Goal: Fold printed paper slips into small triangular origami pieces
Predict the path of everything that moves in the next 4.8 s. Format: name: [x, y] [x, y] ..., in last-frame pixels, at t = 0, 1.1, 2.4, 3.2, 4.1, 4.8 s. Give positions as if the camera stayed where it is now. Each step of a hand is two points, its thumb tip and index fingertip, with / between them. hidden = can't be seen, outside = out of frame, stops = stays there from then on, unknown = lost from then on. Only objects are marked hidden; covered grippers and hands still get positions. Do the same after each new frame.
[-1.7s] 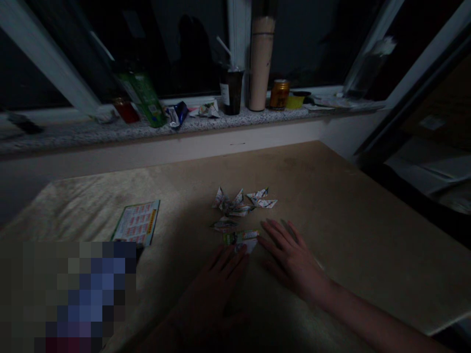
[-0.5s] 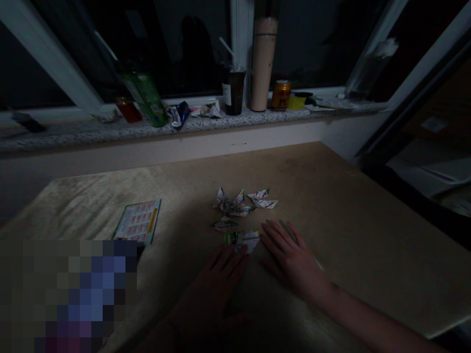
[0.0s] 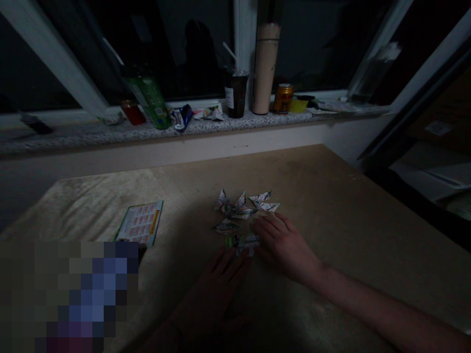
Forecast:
left hand: [249, 320]/[254, 261] [252, 322]/[256, 261] [251, 316]/[254, 260] [251, 303]/[250, 258] stops
right hand: [259, 246]/[251, 229] [256, 244]/[247, 227] [258, 249]/[242, 238] [255, 256]/[240, 241] [256, 260]/[240, 248] [251, 263]/[238, 247]

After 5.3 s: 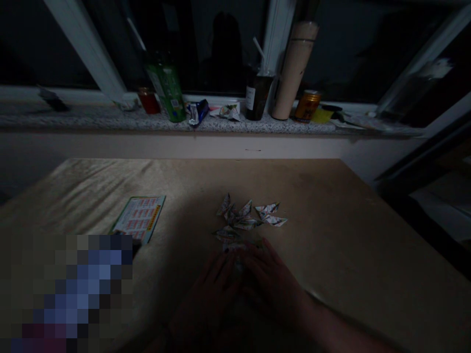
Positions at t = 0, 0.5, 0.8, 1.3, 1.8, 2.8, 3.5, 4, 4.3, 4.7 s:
left hand: [242, 326]/[245, 272] [244, 328]/[248, 272] [245, 327]/[249, 271] [244, 328]/[248, 272] [245, 326]/[248, 271] [242, 331]/[249, 271] [248, 299]/[250, 258] [253, 312]/[255, 260] [252, 311]/[255, 259] [251, 305]/[255, 258]
right hand: [247, 288]/[236, 258] [254, 283]/[243, 259] [255, 279]/[245, 260] [253, 274]/[248, 261] [258, 270]/[252, 263] [262, 264]/[257, 266] [261, 265]/[259, 270] [259, 266]/[255, 267] [256, 270]/[249, 261] [256, 271]/[248, 265]

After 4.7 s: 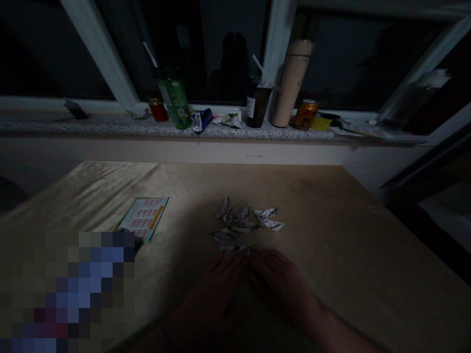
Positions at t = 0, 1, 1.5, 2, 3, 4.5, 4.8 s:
printed paper slip with green patch: [238, 250] [241, 263] stops
left hand: [245, 308]/[252, 261] [236, 284]/[247, 263] [237, 281]/[247, 265] [238, 286]/[249, 265] [233, 272]/[236, 270] [233, 268]/[233, 280] [232, 265]/[234, 277]
right hand: [252, 273]/[245, 267] [255, 271]/[249, 263] [254, 270]/[247, 261] [254, 266]/[248, 264] [258, 263]/[257, 267] [258, 264]/[261, 282] [256, 265]/[262, 285]

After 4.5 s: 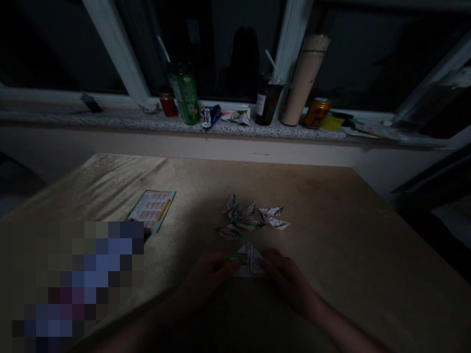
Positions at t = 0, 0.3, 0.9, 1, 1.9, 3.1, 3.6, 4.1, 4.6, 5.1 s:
printed paper slip with green patch: [248, 261] [246, 258] [242, 256] [240, 255] [242, 258] [246, 262] [249, 261] [251, 257] [249, 253] [247, 250]
left hand: [237, 263]/[237, 274] [236, 259]/[237, 271] [241, 260]/[239, 259] [241, 258]/[239, 260] [242, 261]/[241, 261] [243, 263]/[242, 271] [241, 259]/[243, 270] [235, 256]/[242, 260] [237, 253]/[244, 261] [234, 250]/[243, 249]
right hand: [262, 260]/[264, 278] [260, 261]/[265, 281] [255, 263]/[260, 281] [257, 261]/[260, 278] [259, 263]/[254, 279] [254, 269]/[270, 289] [257, 261]/[269, 280] [263, 252]/[268, 272] [266, 254]/[267, 270] [266, 251]/[264, 265]

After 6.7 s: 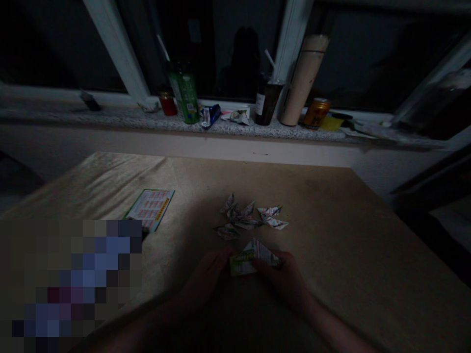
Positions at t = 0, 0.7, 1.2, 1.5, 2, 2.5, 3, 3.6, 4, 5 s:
printed paper slip with green patch: [252, 257] [252, 258] [253, 258] [253, 259] [252, 260] [253, 260] [255, 256] [256, 255] [256, 256] [243, 250]
left hand: [227, 250]/[232, 254] [230, 257]/[233, 261] [237, 261]/[240, 275] [240, 265]/[243, 275] [238, 263]/[243, 271] [238, 263]/[243, 267] [237, 259]/[237, 269] [238, 264]/[240, 267] [238, 263]/[237, 268] [228, 250]/[234, 239]
right hand: [252, 260]/[250, 265] [251, 259]/[252, 268] [252, 261]/[251, 266] [252, 261]/[249, 262] [252, 262]/[249, 263] [252, 262]/[251, 263] [254, 259]/[253, 264] [255, 256]/[253, 260] [255, 258]/[253, 261] [258, 272]/[255, 263]

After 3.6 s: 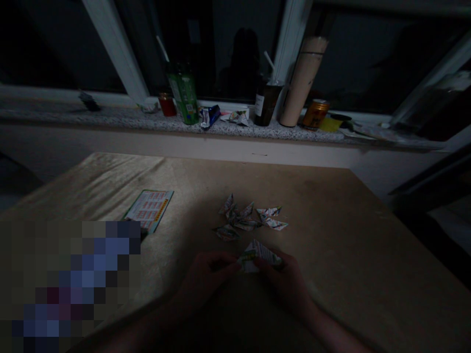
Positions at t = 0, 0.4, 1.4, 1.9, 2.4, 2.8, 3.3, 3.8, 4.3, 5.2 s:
printed paper slip with green patch: [255, 256] [255, 257] [242, 251] [242, 252] [243, 254] [244, 253] [243, 254] [243, 255] [241, 255] [243, 263]
left hand: [237, 265]/[239, 268] [237, 264]/[236, 270] [227, 251]/[233, 240] [225, 255]/[235, 253] [226, 257]/[237, 255] [237, 278]/[239, 258] [232, 260]/[241, 260] [234, 264]/[237, 242] [234, 259]/[240, 257] [241, 272]/[240, 284]
right hand: [254, 257]/[252, 261] [254, 259]/[252, 262] [257, 273]/[254, 264] [257, 276]/[254, 261] [259, 271]/[258, 262] [262, 266]/[260, 269] [258, 266]/[253, 254] [254, 268]/[251, 254] [256, 261]/[257, 272] [253, 269]/[253, 286]

